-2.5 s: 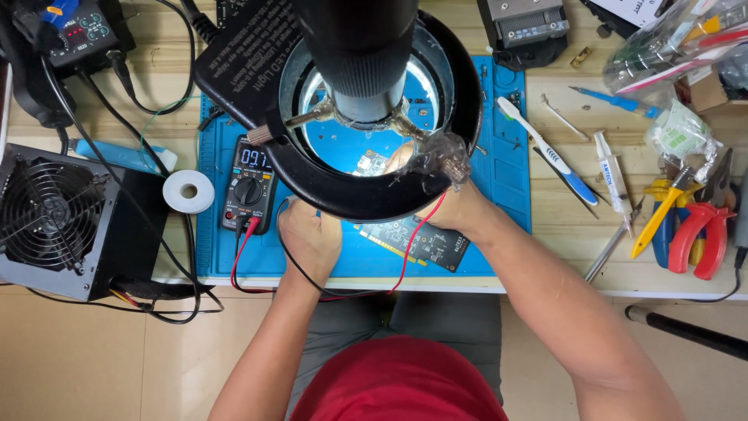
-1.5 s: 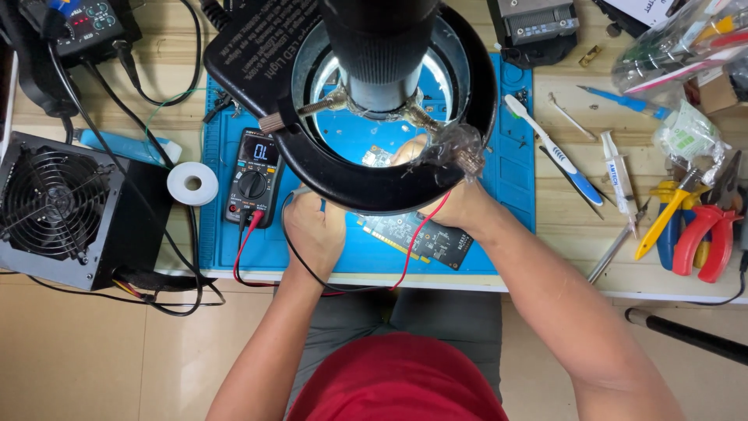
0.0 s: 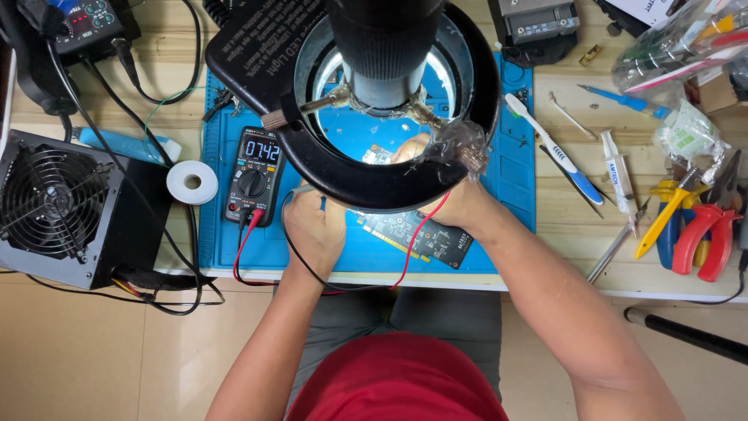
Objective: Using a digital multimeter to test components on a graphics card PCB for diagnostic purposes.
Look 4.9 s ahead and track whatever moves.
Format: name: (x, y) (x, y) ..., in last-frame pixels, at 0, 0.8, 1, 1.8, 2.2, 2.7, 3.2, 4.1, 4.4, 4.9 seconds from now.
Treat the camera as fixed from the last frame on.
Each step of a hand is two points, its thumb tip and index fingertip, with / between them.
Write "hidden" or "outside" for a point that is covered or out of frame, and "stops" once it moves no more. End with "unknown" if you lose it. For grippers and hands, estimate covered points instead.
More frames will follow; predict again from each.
red multimeter probe: hidden hidden hidden hidden hidden hidden hidden (478, 163) (504, 277) (459, 350)
black multimeter probe: (323, 202) (323, 201) (323, 203) (323, 203) (322, 204) (323, 205) (323, 203) (317, 186) (315, 187) (310, 197)
black microscope with ring light: (382, 94) (382, 94) (382, 94) (382, 94) (382, 94) (382, 94) (382, 94) (414, 89) (448, 84) hidden
left hand: (327, 186)/(340, 193) (325, 184)/(341, 192) (325, 186)/(338, 199) (324, 189)/(337, 198) (323, 189)/(337, 202) (325, 188)/(337, 204) (325, 187)/(337, 192) (333, 185)/(346, 177) (331, 190)/(345, 182) (334, 199)/(335, 189)
right hand: (391, 168)/(394, 153) (392, 167)/(394, 152) (391, 163)/(394, 147) (391, 159)/(396, 141) (391, 158)/(396, 139) (390, 158)/(395, 139) (390, 157)/(395, 137) (439, 150)/(435, 145) (481, 258)/(483, 254) (447, 339)/(445, 329)

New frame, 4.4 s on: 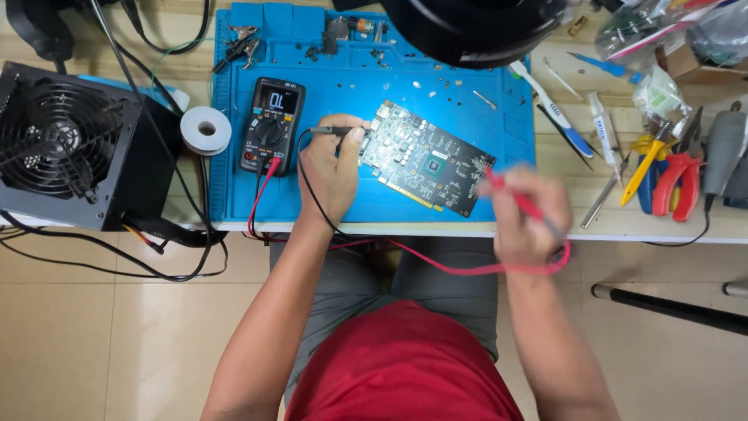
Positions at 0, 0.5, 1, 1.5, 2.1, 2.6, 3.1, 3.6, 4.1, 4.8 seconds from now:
red multimeter probe: (525, 203) (466, 304) (478, 304) (500, 160) (504, 165) (516, 169) (516, 169) (526, 173) stops
black multimeter probe: (338, 131) (334, 138) (334, 148) (350, 182) (361, 170) (337, 178) (319, 184) (327, 177) stops
left hand: (355, 132)/(365, 128) (360, 139)/(358, 132) (353, 146)/(358, 134) (362, 150)/(366, 151) (366, 153)/(363, 137) (371, 157)/(370, 132) (372, 164)/(374, 133) (365, 159)/(370, 131) stops
right hand: (502, 189)/(505, 184) (454, 294)/(451, 285) (466, 297)/(460, 291) (445, 212)/(476, 167) (439, 214)/(477, 177) (437, 215)/(484, 175) (438, 216)/(484, 172) (450, 204)/(496, 166) (476, 185)/(512, 157) (480, 183)/(513, 154)

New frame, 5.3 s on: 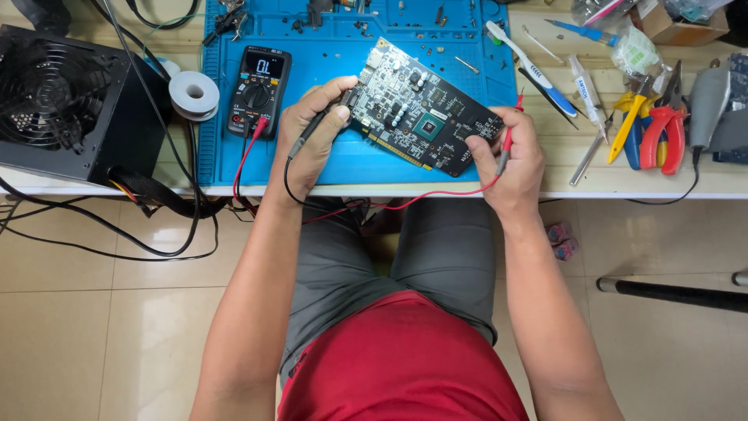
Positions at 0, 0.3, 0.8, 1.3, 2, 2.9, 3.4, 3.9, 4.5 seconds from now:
graphics card circuit board: (423, 110) (430, 107) (404, 115) (399, 115) (398, 115) (423, 124) (431, 102) stops
red multimeter probe: (510, 137) (518, 151) (501, 167) (482, 159) (481, 154) (527, 162) (520, 147) (511, 145) (513, 146)
black multimeter probe: (309, 130) (318, 133) (291, 130) (301, 133) stops
left hand: (345, 109)/(353, 79) (351, 109)/(350, 66) (322, 90)/(343, 74) (339, 103)/(342, 74) (339, 104)/(341, 75) (336, 103)/(358, 85) (342, 97)/(360, 105) (336, 96)/(352, 105) (341, 97)/(354, 111)
right hand: (472, 137)/(493, 113) (488, 142)/(498, 127) (467, 163)/(473, 156) (435, 168)/(455, 152) (431, 171)/(454, 146) (501, 153)/(506, 149) (493, 133)/(498, 128) (484, 143)/(499, 109) (486, 141)/(507, 103)

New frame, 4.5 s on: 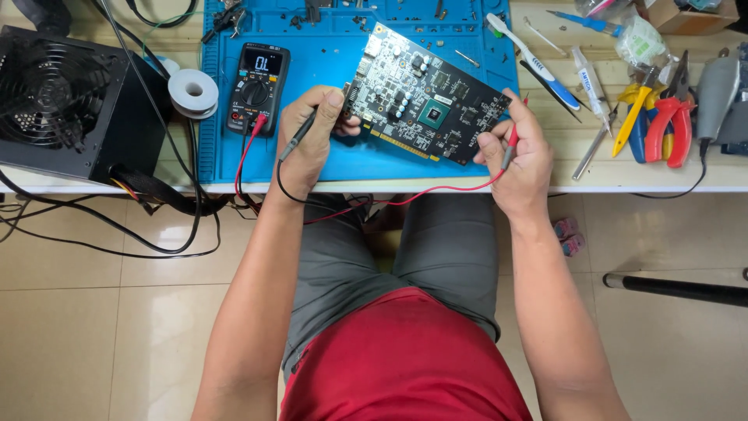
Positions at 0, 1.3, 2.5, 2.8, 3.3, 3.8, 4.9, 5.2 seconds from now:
graphics card circuit board: (425, 97) (406, 110) (395, 124) (402, 111) (402, 88) (430, 124) (422, 115) (422, 115)
red multimeter probe: (513, 138) (501, 151) (427, 86) (466, 71) (480, 72) (489, 65) (462, 76) (438, 92)
black multimeter probe: (300, 132) (298, 116) (314, 115) (300, 116) (282, 122) (300, 125) (312, 80) (333, 95)
left hand: (338, 90)/(352, 104) (335, 81)/(347, 88) (341, 80)/(352, 93) (329, 77)/(344, 83) (309, 75)/(333, 85) (310, 75)/(307, 81) (345, 89)/(341, 90) (357, 96)/(356, 93)
right hand: (486, 133)/(507, 94) (465, 152)/(470, 141) (412, 93)/(395, 89) (438, 74)/(436, 59) (458, 75)/(452, 61) (469, 72)/(456, 59) (448, 69)/(438, 57) (412, 91)/(411, 82)

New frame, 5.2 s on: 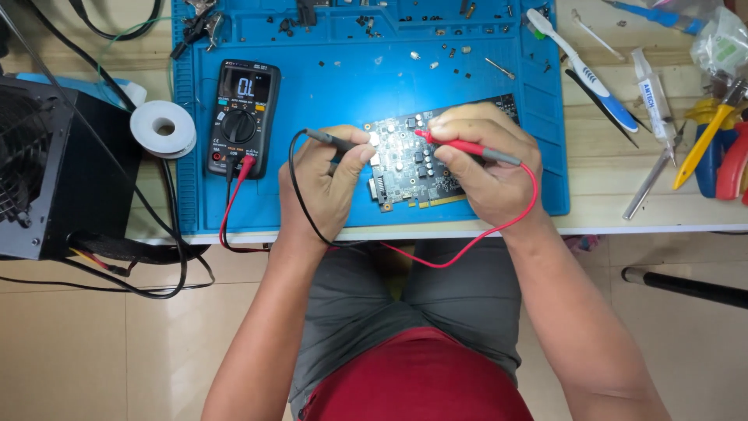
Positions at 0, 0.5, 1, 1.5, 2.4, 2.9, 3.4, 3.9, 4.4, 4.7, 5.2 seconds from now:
red multimeter probe: (470, 147) (477, 156) (459, 172) (456, 170) (448, 171) (450, 170) (450, 171) (449, 172) (469, 214) (438, 242) (422, 232)
left hand: (365, 144)/(363, 136) (372, 149)/(368, 143) (369, 150)/(368, 150) (370, 149)/(370, 150) (372, 149)/(370, 143) (374, 149)/(371, 143) (374, 151)/(370, 145) stops
right hand: (436, 146)/(435, 133) (441, 152)/(444, 154) (421, 164)/(430, 176) (422, 165)/(428, 176) (420, 167)/(428, 178) (420, 166)/(429, 178) (419, 168)/(428, 178) (419, 168)/(427, 179) (438, 203)/(435, 201) (424, 241)/(413, 222) (410, 231)/(405, 212)

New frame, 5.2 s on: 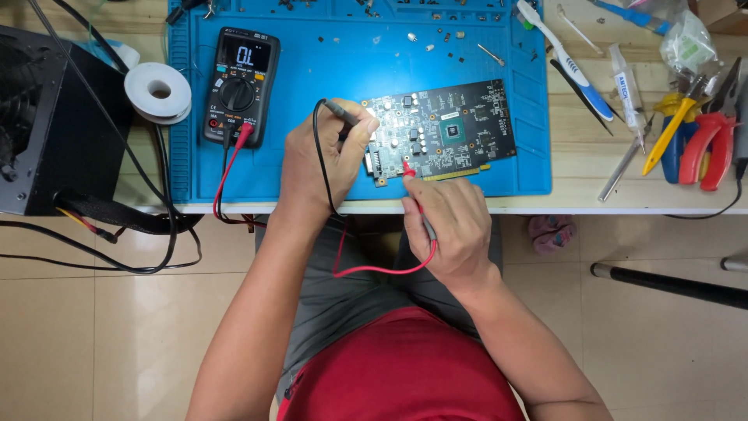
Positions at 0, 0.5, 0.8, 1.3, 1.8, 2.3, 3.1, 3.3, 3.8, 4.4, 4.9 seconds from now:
red multimeter probe: (418, 199) (418, 197) (418, 193) (415, 188) (416, 187) (417, 187) (448, 172) (454, 145) (445, 166) (438, 166) (435, 168)
right hand: (406, 199)/(402, 180) (404, 194)/(405, 177) (403, 191)/(407, 171) (399, 183)/(404, 171) (401, 182)/(405, 172) (403, 184)/(406, 174) (433, 168)/(422, 154) (445, 141)/(440, 135) (436, 153)/(432, 158) (425, 155)/(419, 155) (419, 154)/(423, 156)

